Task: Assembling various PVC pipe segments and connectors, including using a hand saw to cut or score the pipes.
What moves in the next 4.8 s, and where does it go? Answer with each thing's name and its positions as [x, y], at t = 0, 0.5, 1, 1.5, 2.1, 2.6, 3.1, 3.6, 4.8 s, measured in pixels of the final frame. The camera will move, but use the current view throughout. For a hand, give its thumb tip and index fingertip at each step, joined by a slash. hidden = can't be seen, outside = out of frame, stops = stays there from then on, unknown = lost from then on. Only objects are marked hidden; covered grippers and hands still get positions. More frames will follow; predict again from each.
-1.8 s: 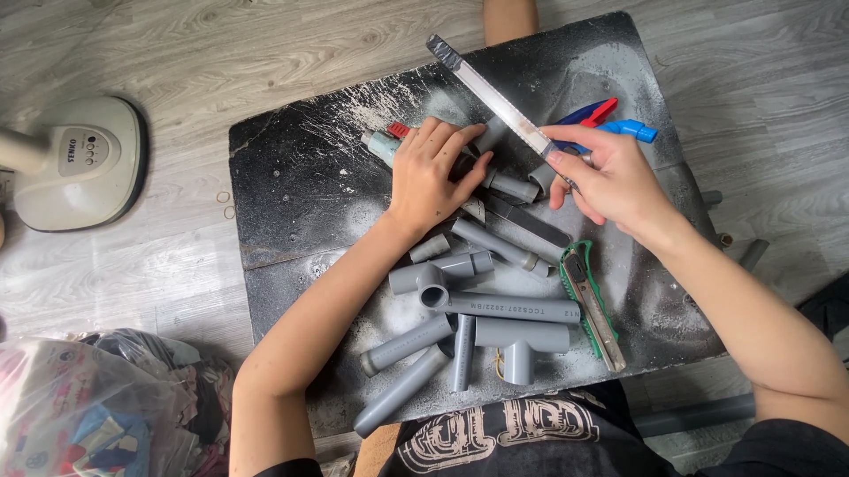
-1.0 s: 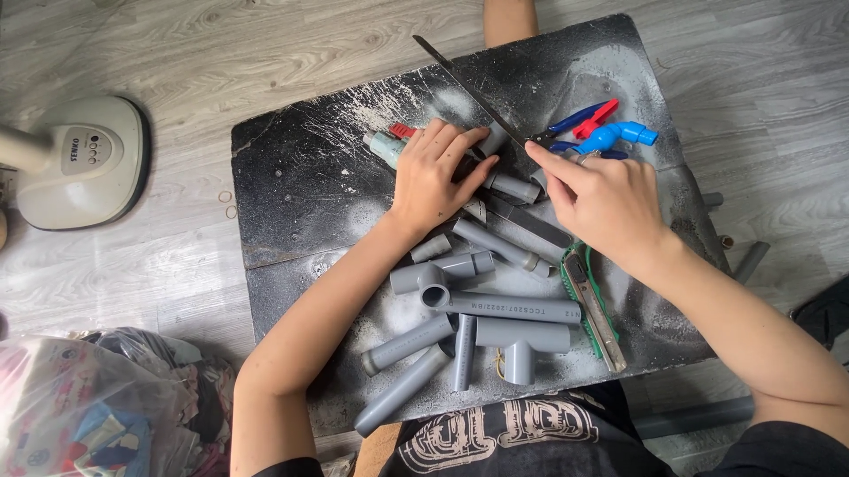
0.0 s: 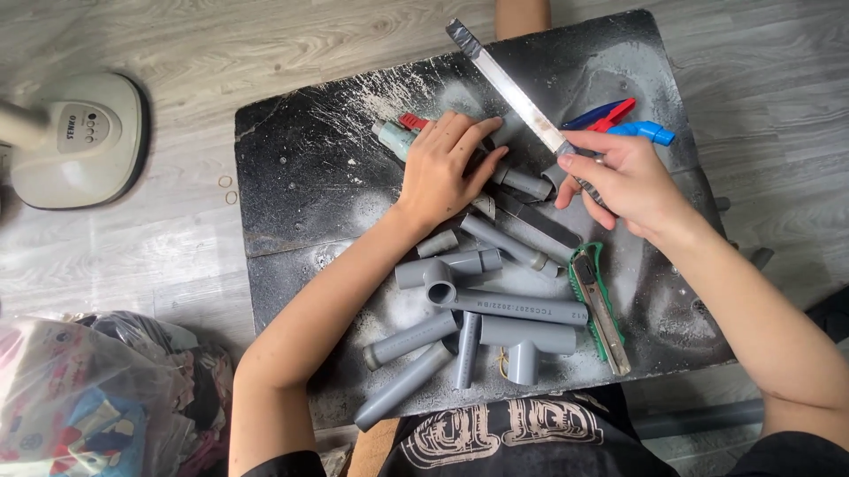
hacksaw blade with taped ends: [528, 111] [512, 105] [504, 106] [527, 114] [524, 110] [508, 113] [528, 115] [513, 106] [528, 118]
right hand: [569, 160]/[555, 132] [564, 168]/[547, 142] [562, 165]/[539, 138] [559, 163]/[540, 147] [562, 175]/[544, 149] [577, 164]/[547, 134] [561, 163]/[538, 153] [564, 173]/[547, 150] [556, 163]/[534, 159]

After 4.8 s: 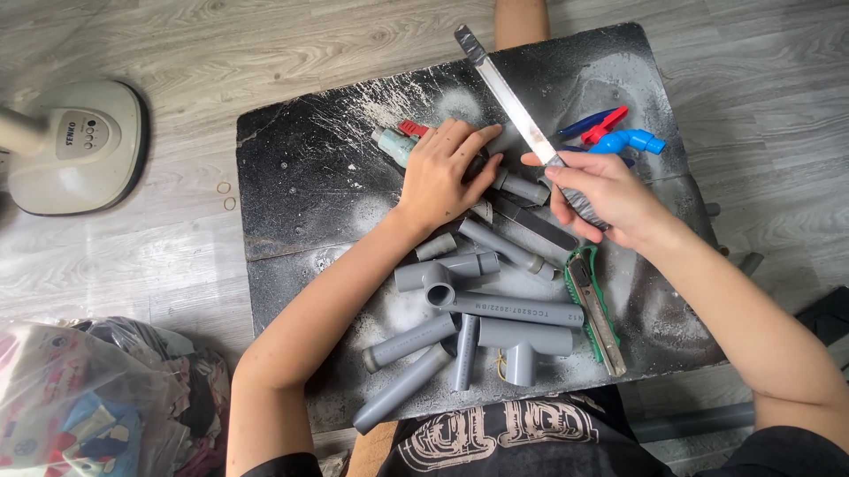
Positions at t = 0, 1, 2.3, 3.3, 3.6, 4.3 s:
hacksaw blade with taped ends: [527, 126] [521, 118] [518, 120] [514, 117] stops
left hand: [501, 150]/[501, 126] [505, 152]/[495, 132] [502, 152]/[492, 136] stops
right hand: [553, 169]/[531, 165] [557, 178]/[532, 129] [558, 174]/[528, 131] [559, 175]/[531, 130] [554, 178]/[520, 136] [557, 180]/[525, 138]

